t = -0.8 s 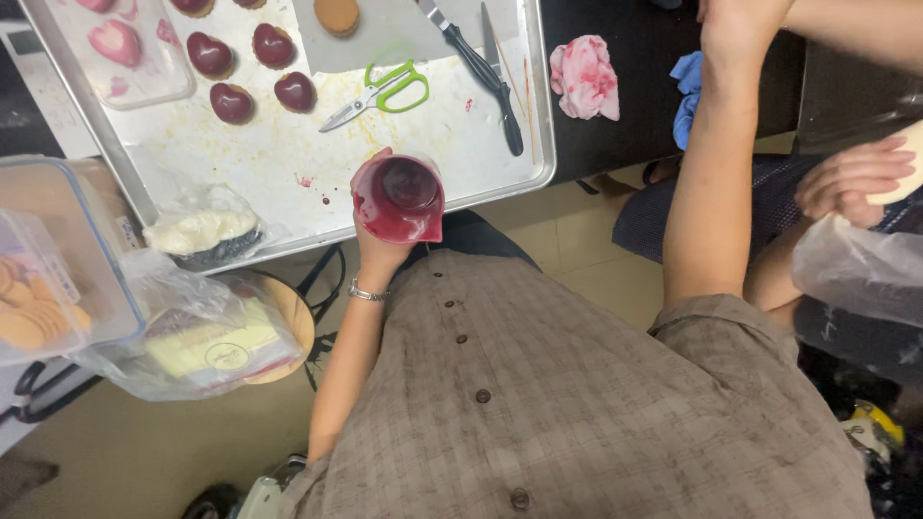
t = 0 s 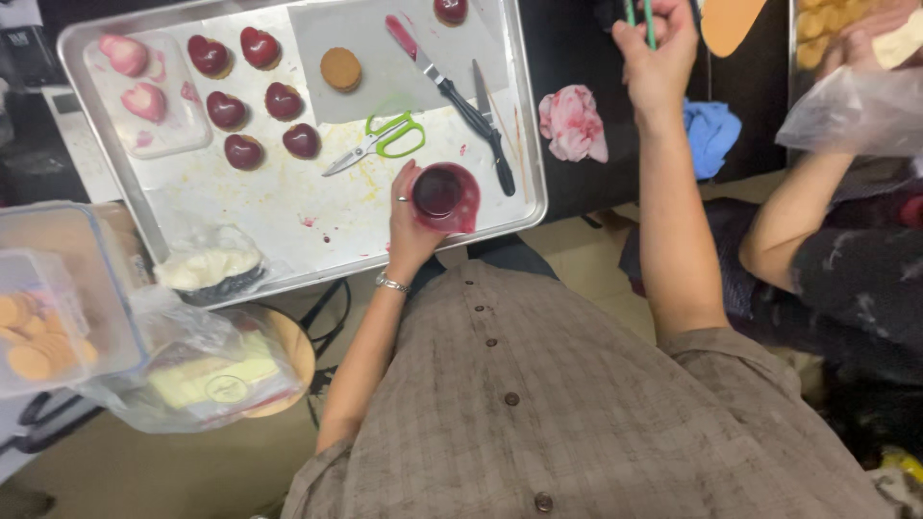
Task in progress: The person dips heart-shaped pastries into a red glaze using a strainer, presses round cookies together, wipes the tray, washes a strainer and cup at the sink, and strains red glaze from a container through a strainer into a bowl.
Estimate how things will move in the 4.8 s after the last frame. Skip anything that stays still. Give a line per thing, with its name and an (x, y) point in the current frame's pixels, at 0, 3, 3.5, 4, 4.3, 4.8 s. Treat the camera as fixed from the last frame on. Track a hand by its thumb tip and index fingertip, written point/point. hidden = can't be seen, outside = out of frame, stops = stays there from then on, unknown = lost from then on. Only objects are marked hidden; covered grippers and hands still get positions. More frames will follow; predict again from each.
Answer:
clear measuring cup with red glaze: (444, 199) (408, 237) stops
small strainer with green handle: (640, 14) (459, 101) (459, 101) (459, 101) (459, 101) (459, 113)
left hand: (464, 216)/(415, 165) (412, 289)/(352, 269) (414, 298)/(355, 281) (413, 299)/(354, 283) (413, 299)/(354, 282) (425, 272)/(370, 247)

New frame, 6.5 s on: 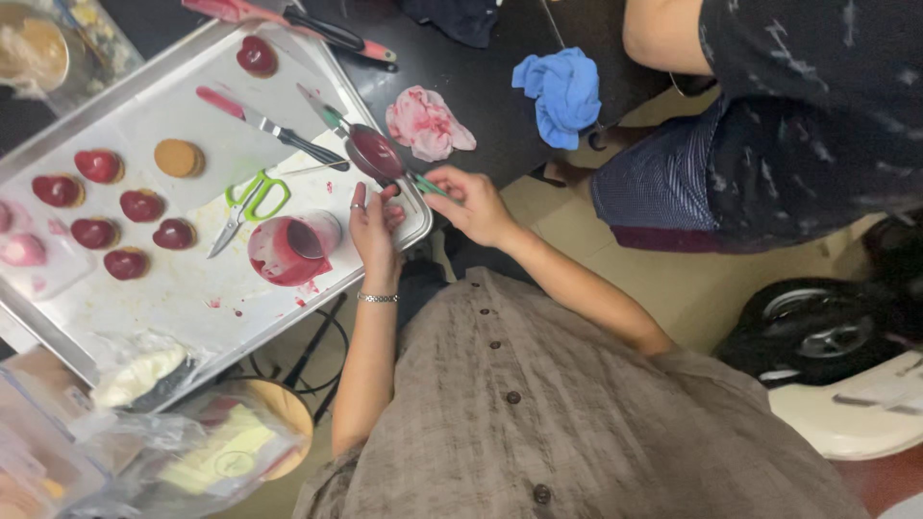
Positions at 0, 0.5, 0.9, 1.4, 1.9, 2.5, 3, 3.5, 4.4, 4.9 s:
small strainer with green handle: (375, 153) (655, 234) (897, 331) outside outside outside outside outside outside outside
left hand: (376, 190)/(364, 177) (553, 239)/(560, 226) (782, 337)/(793, 336) (869, 272)/(870, 272) outside outside outside outside outside outside
right hand: (431, 199)/(429, 185) (625, 288)/(604, 274) (801, 362)/(769, 337) (840, 298)/(810, 289) (834, 287)/(826, 283) outside outside outside outside outside

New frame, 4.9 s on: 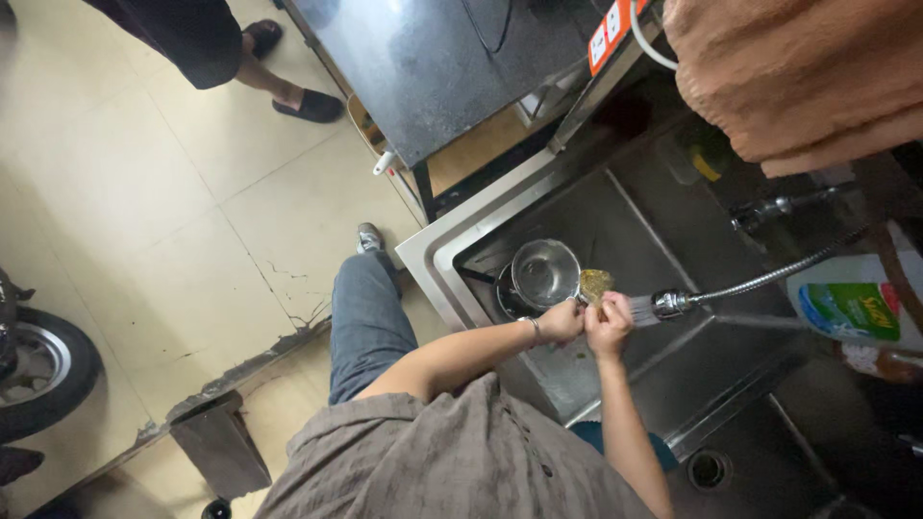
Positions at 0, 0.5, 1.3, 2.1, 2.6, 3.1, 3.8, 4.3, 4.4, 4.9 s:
small strainer with green handle: (594, 291) (627, 295) (628, 299) (610, 294) (607, 313) (607, 315) (609, 311) (611, 310) (613, 315) (594, 305)
yellow-brown scrubbing pad: (596, 284) hidden hidden hidden hidden hidden hidden hidden hidden (661, 339)
left hand: (592, 316)/(585, 320) (618, 323)/(606, 311) (616, 329)/(610, 315) (588, 321)/(587, 313) (585, 341)/(578, 339) (585, 344)/(583, 341) (589, 333)/(583, 334) (590, 325)/(581, 330) (598, 325)/(575, 338) (571, 319)/(555, 321)
right hand: (592, 293)/(598, 291) (620, 281)/(623, 258) (655, 267)/(653, 255) (628, 270)/(618, 263) (605, 305)/(601, 292) (630, 297)/(616, 287) (634, 300)/(617, 290) (637, 292)/(631, 290) (634, 292)/(628, 290) (652, 318)/(656, 313)

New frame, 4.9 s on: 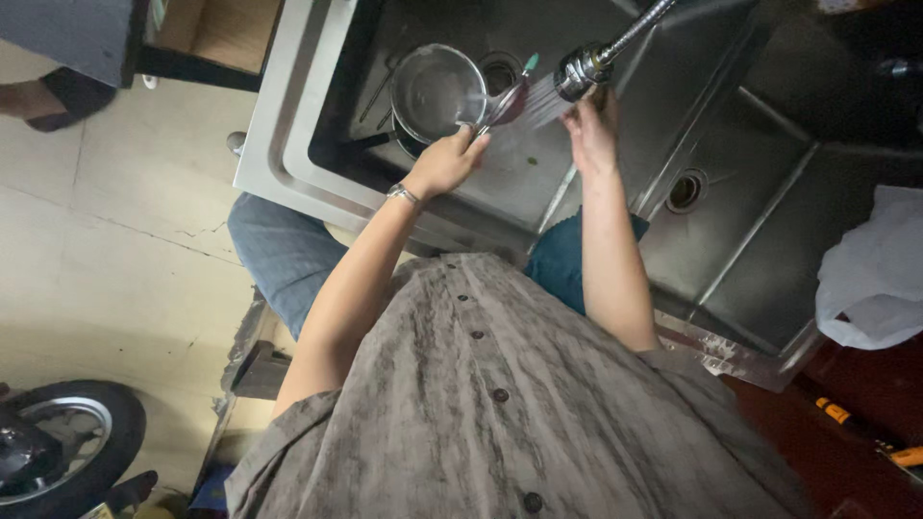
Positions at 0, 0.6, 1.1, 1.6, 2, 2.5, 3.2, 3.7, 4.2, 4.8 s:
small strainer with green handle: (508, 102) (521, 91) (524, 86) (504, 80) (526, 109) (519, 106) (520, 87) (520, 115) (517, 105) (516, 96)
yellow-brown scrubbing pad: (598, 98) (531, 90) (536, 87) (532, 119) (527, 109) (526, 97) (521, 101) (526, 108) (521, 91) (520, 83)
left hand: (489, 137)/(476, 145) (506, 139)/(497, 129) (501, 132)/(496, 117) (493, 118)/(483, 113) (512, 146)/(503, 142) (507, 145)/(497, 142) (493, 134)/(487, 126) (504, 152)/(497, 144) (507, 146)/(500, 138) (503, 142)/(496, 130)
right hand: (579, 79)/(582, 69) (512, 98)/(516, 93) (510, 94)/(514, 84) (530, 103)/(535, 91) (522, 110)/(526, 94) (515, 103)/(521, 88) (523, 106)/(526, 83) (511, 113)/(512, 102) (513, 94)/(527, 76) (517, 80)/(524, 73)

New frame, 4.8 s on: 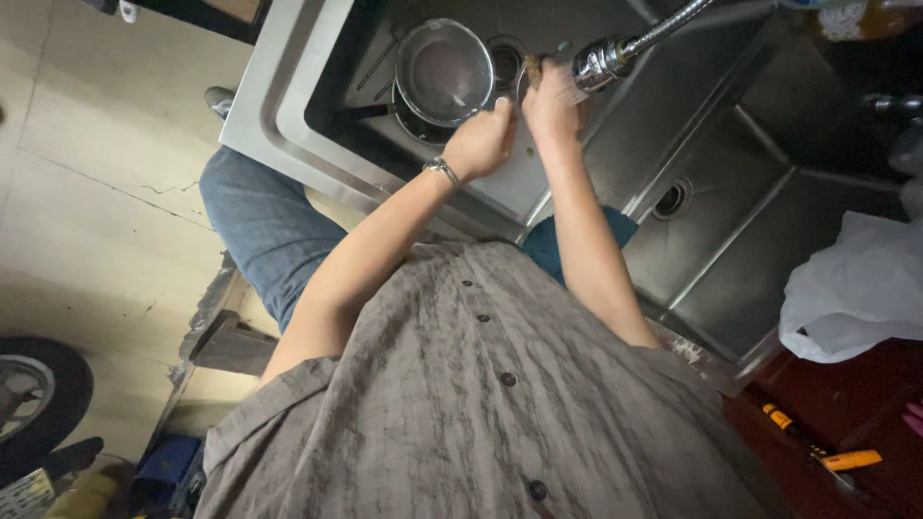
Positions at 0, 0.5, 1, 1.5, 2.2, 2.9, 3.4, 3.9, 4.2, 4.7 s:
small strainer with green handle: (528, 84) (527, 82) (522, 65) (523, 95) (512, 104) (504, 98) (491, 86) (516, 83) (521, 83) (518, 62)
yellow-brown scrubbing pad: (532, 71) (528, 71) (553, 99) (537, 91) (518, 81) (507, 68) (506, 84) (517, 83) (523, 85) (511, 79)
left hand: (510, 129)/(504, 116) (515, 125)/(508, 116) (513, 108)/(505, 108) (503, 133)/(497, 132) (483, 134)/(483, 129) (474, 132)/(471, 120) (482, 123)/(469, 116) (488, 131)/(485, 109) (491, 125)/(482, 116) (501, 111)/(495, 97)
right hand: (530, 67)/(537, 62) (527, 64)/(537, 61) (573, 90)/(568, 79) (574, 58)/(576, 43) (530, 99)/(535, 91) (519, 79)/(515, 66) (510, 83)/(531, 89) (520, 63)/(524, 64) (519, 67)/(528, 64) (508, 66)/(493, 63)

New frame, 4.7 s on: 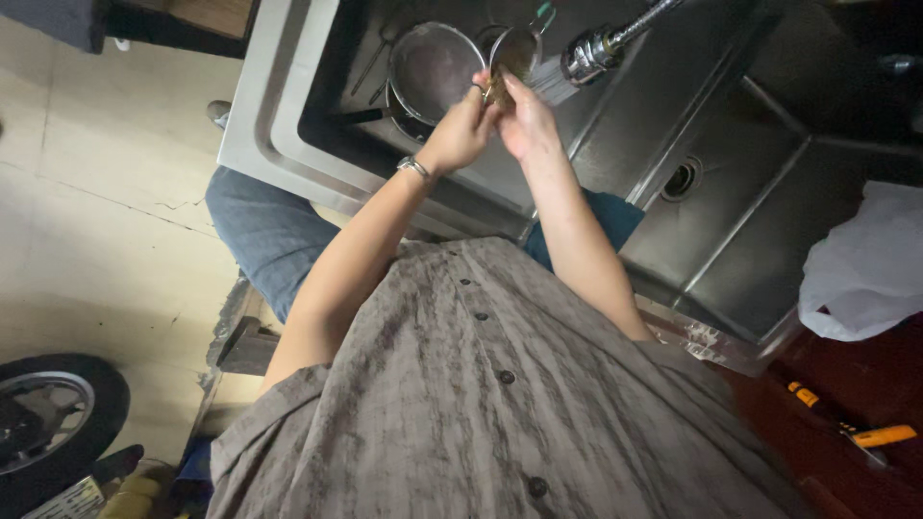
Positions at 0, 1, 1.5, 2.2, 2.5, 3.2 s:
small strainer with green handle: (515, 56) (545, 61) (544, 98) (489, 73) (532, 50) (681, 194)
yellow-brown scrubbing pad: (509, 74) (593, 21) hidden hidden hidden hidden
left hand: (501, 107)/(494, 93) (530, 103)/(524, 118) (520, 139)/(528, 134) (481, 133)/(463, 104) (500, 163)/(499, 105) (467, 170)/(474, 150)
right hand: (505, 61)/(490, 58) (581, 35)/(576, 24) unknown

